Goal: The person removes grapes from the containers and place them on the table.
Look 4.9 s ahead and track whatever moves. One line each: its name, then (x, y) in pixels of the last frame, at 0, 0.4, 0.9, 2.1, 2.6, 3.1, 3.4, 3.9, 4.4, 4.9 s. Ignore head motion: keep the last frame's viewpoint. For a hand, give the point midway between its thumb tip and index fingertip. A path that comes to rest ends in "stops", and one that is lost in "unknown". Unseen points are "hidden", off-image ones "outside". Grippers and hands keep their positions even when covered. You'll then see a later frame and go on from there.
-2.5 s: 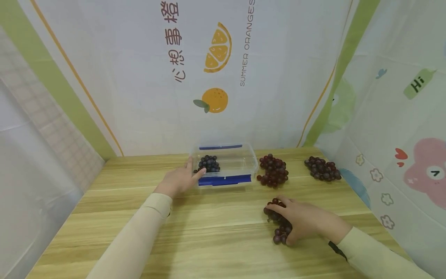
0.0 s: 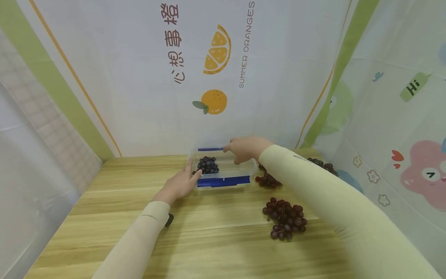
right hand: (225, 159) (207, 160) (199, 167) (203, 169) (203, 169) (203, 168) (203, 167) (205, 167) (205, 166) (208, 160)

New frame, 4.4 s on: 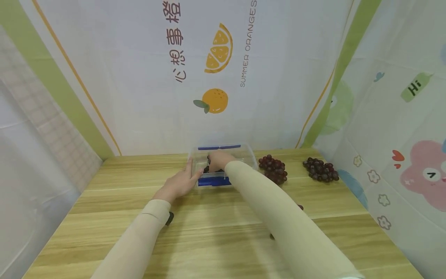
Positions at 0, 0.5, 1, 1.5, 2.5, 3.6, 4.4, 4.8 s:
dark blue-black grape bunch: (208, 164) (214, 162) (216, 154) (219, 143) (226, 146) (278, 161) (325, 175) (340, 186)
right hand: (205, 165) (209, 159) (211, 147) (213, 135) (224, 141) (277, 157) (324, 170) (334, 179)

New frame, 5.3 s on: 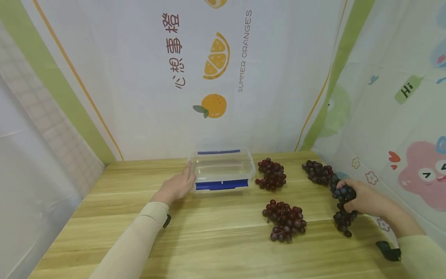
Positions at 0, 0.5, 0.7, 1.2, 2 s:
dark blue-black grape bunch: (344, 205) (341, 217) stops
right hand: (338, 199) (337, 212) (336, 214) (334, 212) (330, 207)

